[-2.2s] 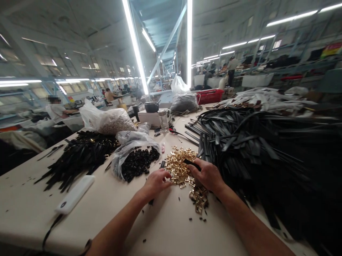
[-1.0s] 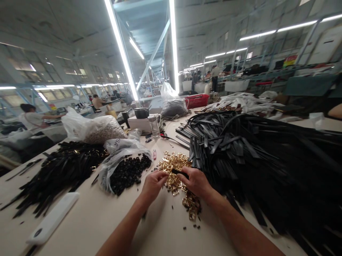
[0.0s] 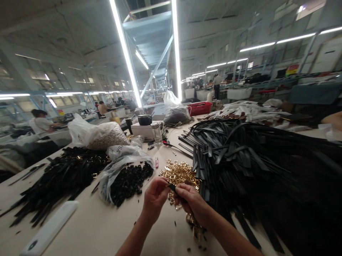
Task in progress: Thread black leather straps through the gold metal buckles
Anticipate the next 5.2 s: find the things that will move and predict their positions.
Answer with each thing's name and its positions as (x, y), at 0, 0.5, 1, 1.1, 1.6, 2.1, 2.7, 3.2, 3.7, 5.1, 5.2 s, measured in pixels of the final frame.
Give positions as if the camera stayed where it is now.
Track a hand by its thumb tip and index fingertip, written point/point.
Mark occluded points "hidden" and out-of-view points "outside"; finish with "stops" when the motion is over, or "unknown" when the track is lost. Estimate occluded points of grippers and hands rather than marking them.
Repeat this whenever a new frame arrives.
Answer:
short black leather strap: (174, 188) (176, 190) (179, 192) (180, 193) (181, 196) (179, 196) (176, 191) (175, 191) (169, 190) stops
gold metal buckle: (167, 185) (169, 187) (171, 188) (171, 189) hidden hidden (178, 193) (170, 189) (176, 192) stops

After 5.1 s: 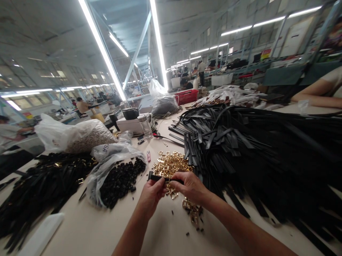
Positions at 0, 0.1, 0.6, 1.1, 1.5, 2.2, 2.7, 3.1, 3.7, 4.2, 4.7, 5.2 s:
short black leather strap: (161, 178) (161, 179) (161, 176) (162, 176) (162, 176) (166, 178) (170, 186) (168, 187) (168, 190) (171, 193) (168, 174) (170, 164)
gold metal buckle: (167, 180) (168, 181) (168, 179) (168, 180) (167, 179) hidden hidden (170, 184) (171, 183) (175, 186) (174, 191) (172, 195)
left hand: (165, 179)/(164, 181) (166, 179)/(165, 181) (167, 180)/(166, 180) (166, 180)/(166, 178) (162, 177)/(163, 177) (166, 180)/(168, 181) (168, 183)/(171, 178) (167, 183)/(166, 183) (169, 185)/(168, 187) (175, 191)/(173, 192) (163, 179)/(164, 182) (169, 181)/(171, 184)
right hand: (171, 183)/(171, 186) (171, 183)/(171, 187) (170, 180)/(172, 186) (168, 180)/(172, 189) (171, 182)/(175, 189) (171, 181)/(177, 189) (172, 184)/(176, 192) (171, 183)/(180, 191) (173, 178)/(183, 188) (174, 178)/(183, 182) (166, 188)/(170, 190) (168, 179)/(163, 180)

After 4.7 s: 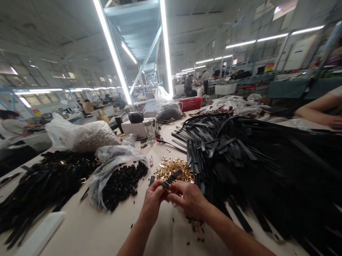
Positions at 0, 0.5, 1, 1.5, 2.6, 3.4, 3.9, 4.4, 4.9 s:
short black leather strap: (171, 179) (172, 170) (169, 165) (163, 173) (163, 172) (162, 176) stops
small black loop: hidden hidden hidden (125, 176) (164, 184) (168, 187) stops
left hand: (166, 185)/(166, 187) (172, 186)/(173, 190) (170, 184)/(170, 188) (127, 176)/(127, 176) (164, 183)/(163, 187) (168, 190)/(166, 186) (168, 189)/(168, 184) (169, 190)/(167, 188) (170, 191)/(170, 190)
right hand: (169, 193)/(172, 196) (171, 185)/(166, 185) (174, 182)/(172, 187) (173, 184)/(175, 192) (170, 187)/(169, 195) (171, 191)/(173, 198) (171, 189)/(172, 197) (170, 190)/(171, 197) (173, 192)/(172, 198)

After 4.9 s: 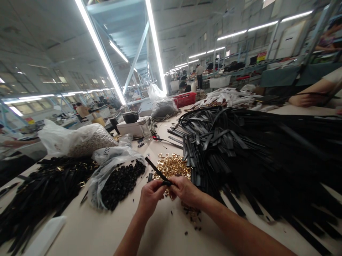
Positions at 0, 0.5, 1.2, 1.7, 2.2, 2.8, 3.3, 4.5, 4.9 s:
short black leather strap: (158, 172) (159, 173) (152, 177) (157, 175) (147, 178) (79, 193) stops
short black leather strap: (150, 178) (150, 178) (150, 178) (150, 178) (150, 178) (150, 178) (157, 190) (169, 187) (168, 185)
left hand: (167, 186)/(167, 185) (166, 183)/(168, 186) (159, 178)/(161, 178) (164, 180)/(166, 181) (141, 171)/(140, 179) (143, 192)/(142, 186) (157, 181)/(156, 181) (160, 182)/(160, 182) (154, 177)/(158, 178)
right hand: (169, 187)/(169, 193) (165, 184)/(167, 192) (166, 184)/(169, 193) (165, 185)/(165, 190) (172, 177)/(170, 173) (170, 179)/(167, 175) (169, 179)/(165, 176) (163, 192)/(165, 189) (166, 189)/(166, 187)

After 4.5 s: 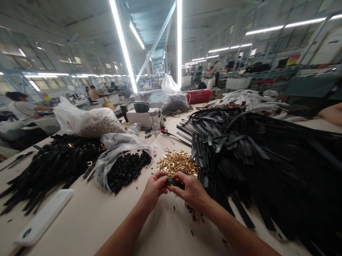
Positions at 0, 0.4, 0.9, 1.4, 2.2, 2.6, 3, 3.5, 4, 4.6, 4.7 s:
short black leather strap: (176, 183) (175, 181) (177, 183) (202, 194) (212, 178) (206, 180) (209, 180) (207, 173) (211, 174) (206, 181) (207, 182)
flat brown piece: hidden hidden hidden (196, 190) (196, 190) (196, 190) (196, 190) (192, 174) (190, 164) (156, 138) (156, 138)
left hand: (168, 176)/(166, 176) (163, 170)/(165, 172) (170, 178)/(169, 175) (154, 167)/(153, 169) (205, 232)/(216, 229) (171, 185)/(174, 185) (185, 190)/(195, 186) (193, 187)/(190, 186) (185, 173)/(186, 174) (143, 154)/(142, 155) (140, 160)/(139, 158)
right hand: (170, 187)/(172, 184) (173, 185)/(172, 182) (172, 185)/(171, 182) (184, 172)/(189, 177) (205, 155)/(204, 158) (202, 156)/(202, 158) (202, 156)/(202, 159) (203, 155)/(202, 159) (208, 152)/(206, 156) (199, 157)/(198, 162) (197, 157)/(197, 161)

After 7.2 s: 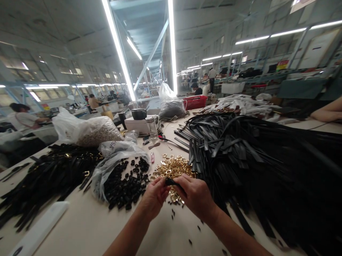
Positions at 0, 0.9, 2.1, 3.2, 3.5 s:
short black leather strap: (176, 185) (177, 187) (191, 189) (183, 191) (183, 196)
left hand: (164, 179)/(162, 179) (173, 184)/(170, 187) (159, 196)/(162, 194) (160, 178)/(158, 179) (160, 178)/(159, 180)
right hand: (174, 184)/(175, 185) (172, 188)/(170, 182) (184, 172)/(183, 176) (175, 181)/(178, 186) (172, 187)/(176, 192)

